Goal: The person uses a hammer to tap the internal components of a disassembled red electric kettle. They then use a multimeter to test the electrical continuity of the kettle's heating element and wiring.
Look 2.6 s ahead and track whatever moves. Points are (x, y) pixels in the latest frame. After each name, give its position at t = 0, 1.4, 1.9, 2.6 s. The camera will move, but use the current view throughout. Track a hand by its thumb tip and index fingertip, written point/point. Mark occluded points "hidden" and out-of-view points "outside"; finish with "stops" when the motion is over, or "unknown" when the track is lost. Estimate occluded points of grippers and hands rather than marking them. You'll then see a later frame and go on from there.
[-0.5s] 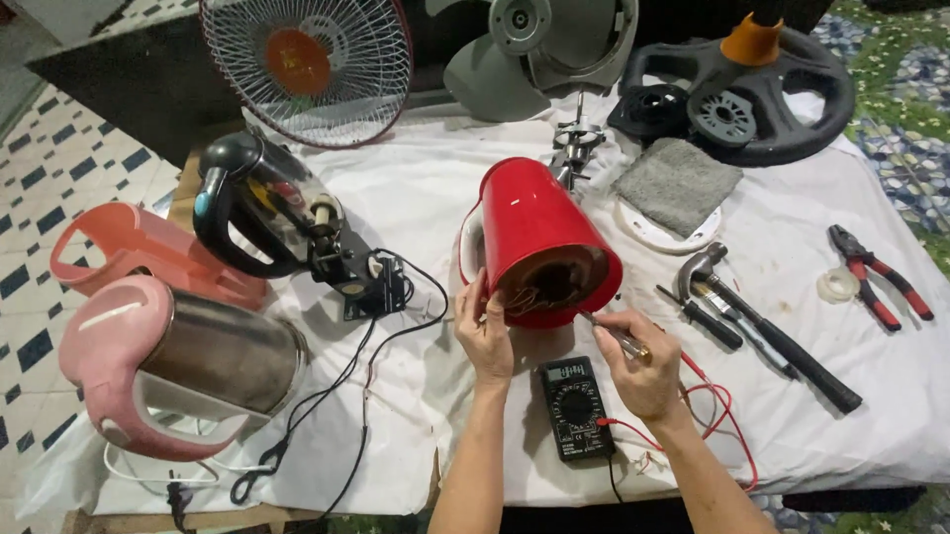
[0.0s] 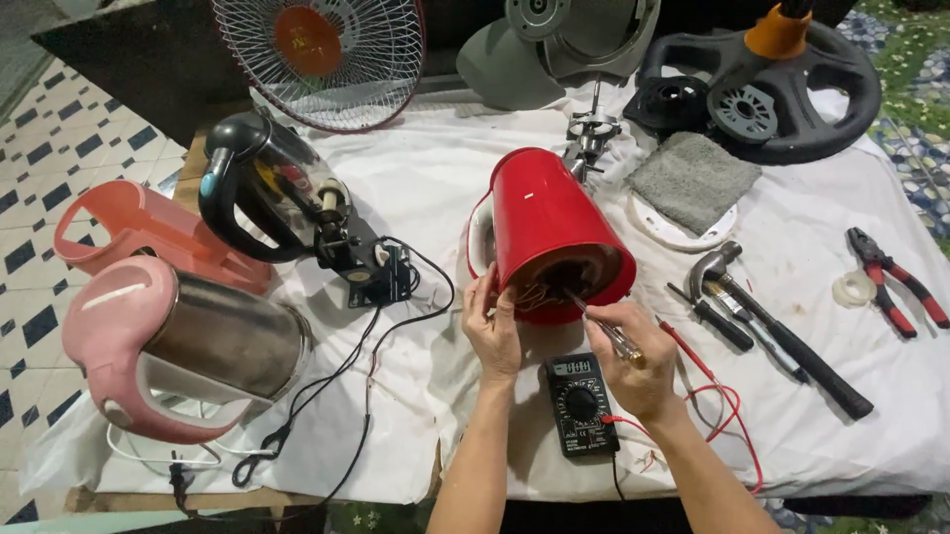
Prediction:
clear-handled tester screwdriver: (610, 331) (734, 353) (724, 339) (724, 339)
left hand: (507, 285)/(490, 264) (542, 327)/(530, 312) (534, 332)/(530, 321) (515, 312)/(506, 276)
right hand: (586, 321)/(585, 313) (720, 365)/(715, 345) (606, 321)/(606, 317) (573, 319)/(568, 313)

